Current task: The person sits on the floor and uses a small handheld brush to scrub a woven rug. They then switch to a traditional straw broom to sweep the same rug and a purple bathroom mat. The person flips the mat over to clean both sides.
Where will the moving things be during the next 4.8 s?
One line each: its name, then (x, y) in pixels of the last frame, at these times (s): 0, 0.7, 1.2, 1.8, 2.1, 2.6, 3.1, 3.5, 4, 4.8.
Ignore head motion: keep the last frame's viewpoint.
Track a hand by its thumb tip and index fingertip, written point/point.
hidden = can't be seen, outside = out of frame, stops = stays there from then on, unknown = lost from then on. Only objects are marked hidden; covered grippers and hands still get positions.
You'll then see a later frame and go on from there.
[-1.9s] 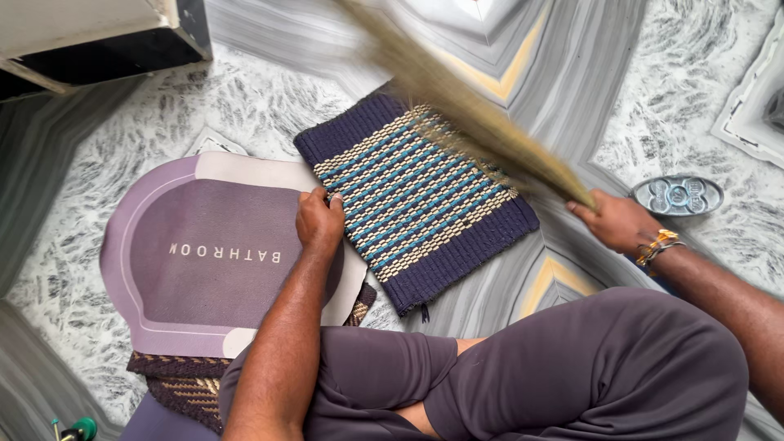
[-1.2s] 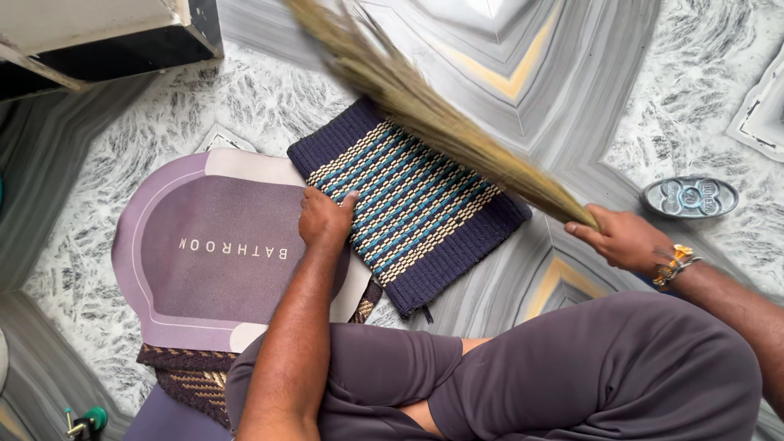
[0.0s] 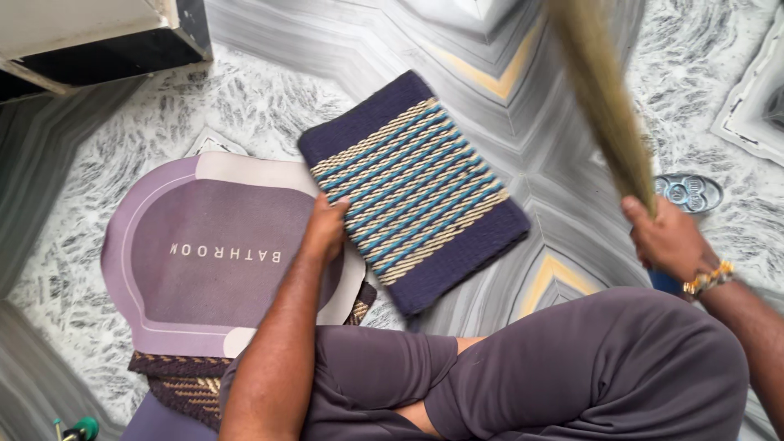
navy and teal striped woven rug: (413, 194) (423, 189) (421, 189) (441, 185) (467, 181) (465, 180) (458, 175) (434, 180) (434, 178) (392, 156)
straw broom with blue handle: (616, 129) (556, 173) (590, 165) (598, 142) (493, 152) (529, 144) (544, 121) (602, 110) (572, 167) (512, 164)
left hand: (347, 199)/(343, 190) (357, 194)/(354, 188) (356, 195)/(353, 192) (378, 186)/(372, 176) (405, 174)/(399, 166) (405, 176)/(394, 174) (390, 175)/(377, 171) (364, 177)/(349, 174) (364, 178)/(348, 175) (336, 189)/(328, 197)
right hand: (623, 203)/(636, 226) (630, 274)/(646, 285) (628, 268)/(646, 269) (619, 222)/(627, 238) (567, 224)/(583, 228) (591, 221)/(610, 229) (585, 190)/(594, 197) (602, 161)/(617, 191) (615, 255)/(630, 268) (601, 265)/(604, 248)

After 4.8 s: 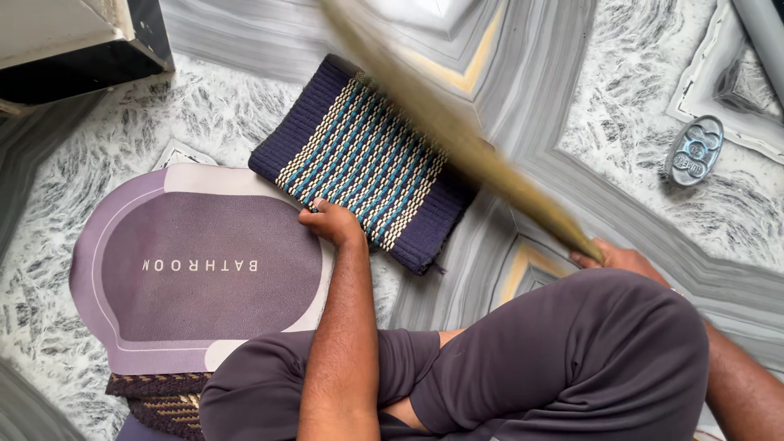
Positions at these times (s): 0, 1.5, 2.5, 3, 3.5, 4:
navy and teal striped woven rug: (368, 165) (449, 171) (461, 157) (457, 157) (465, 153) (475, 154)
straw broom with blue handle: (484, 165) (501, 156) (709, 160) (616, 172) (597, 148) (684, 181)
left hand: (314, 203)/(306, 211) (417, 188)/(397, 183) (425, 194)/(405, 189) (426, 195)/(408, 189) (441, 196)/(421, 185) (440, 195)/(424, 185)
right hand: (576, 257)/(579, 241) (569, 244)/(578, 253) (685, 199)/(687, 233) (636, 254)/(639, 276) (629, 247)/(636, 264) (673, 258)/(676, 280)

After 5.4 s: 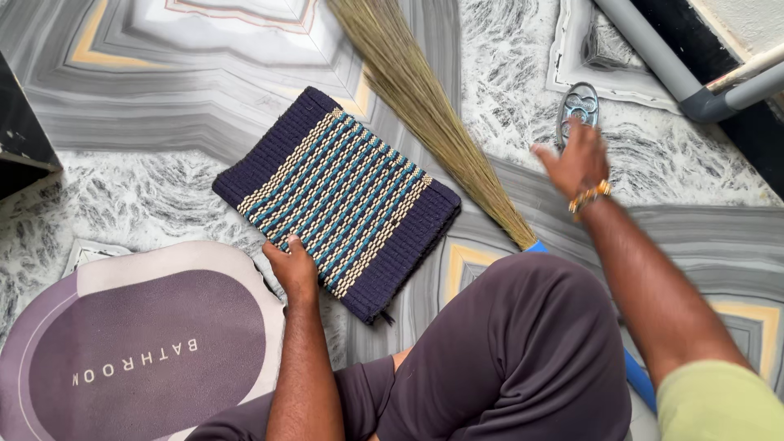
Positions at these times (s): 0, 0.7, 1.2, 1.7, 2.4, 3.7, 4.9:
navy and teal striped woven rug: (337, 202) (356, 191) (293, 221) (197, 241) (560, 235) (642, 302) (651, 292)
small blue-grey oval scrub brush: (578, 113) (500, 98) (384, 140) (366, 220) (368, 214) stops
left hand: (292, 239)/(272, 237) (318, 233)/(301, 227) (241, 230)/(235, 219) (197, 222)/(168, 216) (434, 160)/(435, 150) (633, 309)/(609, 270) (529, 275)/(529, 243)
right hand: (530, 151)/(574, 118) (485, 124)/(522, 77) (380, 168)/(391, 106) (380, 255)/(348, 190) (698, 220)/(731, 200) (724, 383)/(719, 370) (666, 368)/(685, 358)

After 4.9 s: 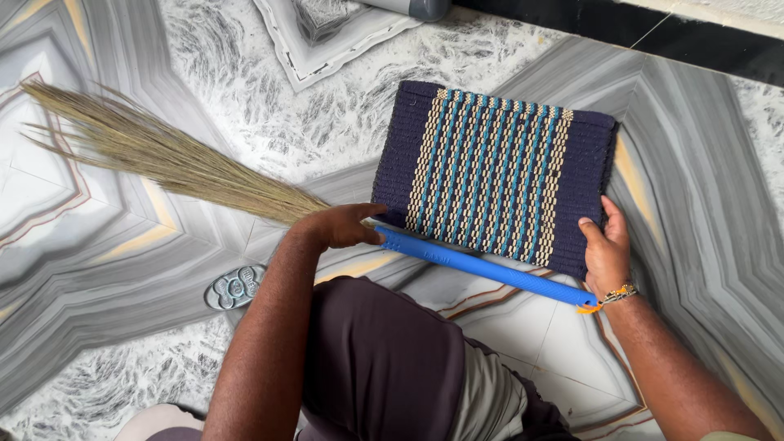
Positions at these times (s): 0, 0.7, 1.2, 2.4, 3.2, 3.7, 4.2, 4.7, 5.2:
navy and teal striped woven rug: (494, 178) (494, 173) (479, 172) (276, 307) stops
purple oval BATHROOM mat: (165, 428) (165, 428) (165, 428) (165, 428) (157, 390) (142, 377) (124, 361) outside outside
left hand: (383, 243)/(382, 208) (366, 218)/(359, 197) (285, 268)/(275, 244) outside outside outside (186, 402)/(187, 410) outside outside
right hand: (583, 218)/(597, 194) (448, 217)/(437, 188) (406, 204)/(401, 172) (215, 435)/(236, 403) (117, 262)/(132, 241) unknown

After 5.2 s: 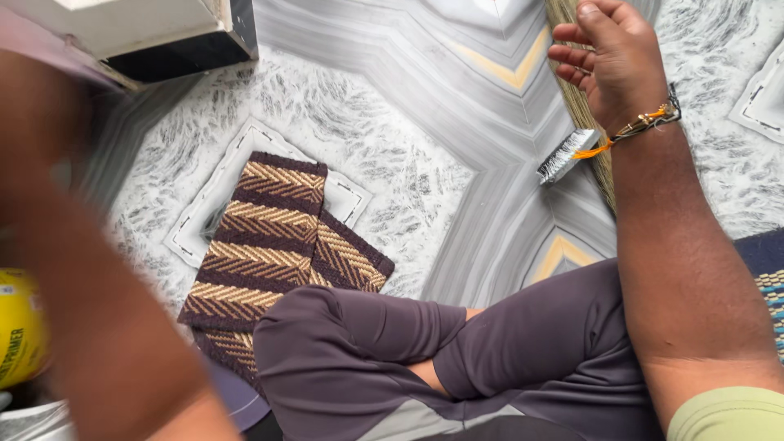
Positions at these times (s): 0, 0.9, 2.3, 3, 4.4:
purple oval BATHROOM mat: (49, 49) (445, 138) (431, 161) (456, 135) (390, 122)
left hand: (266, 133)/(262, 118) (402, 213)/(398, 210) (391, 173)/(384, 155) (325, 150)/(337, 144) (226, 107)/(238, 109)
right hand: (588, 8)/(580, 12) (498, 140)/(518, 139) (445, 110)/(443, 88) outside (526, 92)/(513, 55)

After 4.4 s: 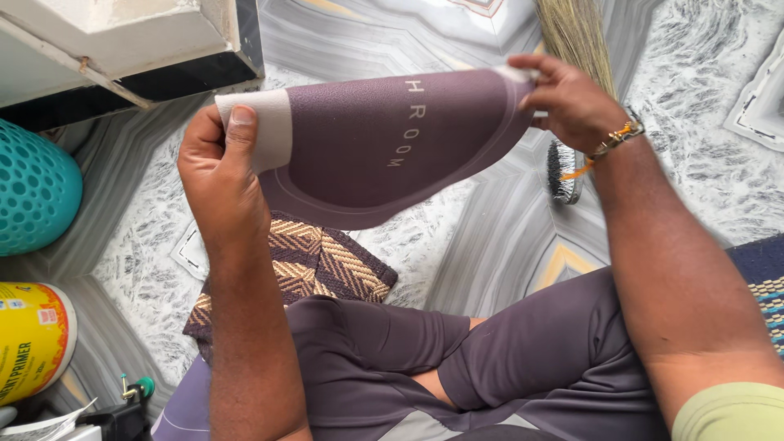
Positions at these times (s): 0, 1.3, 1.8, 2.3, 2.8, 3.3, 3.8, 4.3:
small blue-grey oval scrub brush: (564, 172) (564, 172) (564, 172) (564, 172) outside (520, 52) (497, 59) (553, 126)
purple oval BATHROOM mat: (398, 129) hidden (445, 119) (479, 164) (420, 201) (422, 199) (430, 195) (437, 188)
left hand: (238, 110)/(248, 113) (336, 179)/(323, 169) (405, 183)/(373, 150) (415, 173)/(404, 181) (383, 182)/(386, 188) (383, 183)/(385, 188) (403, 190)/(396, 176) (402, 207)/(386, 194)

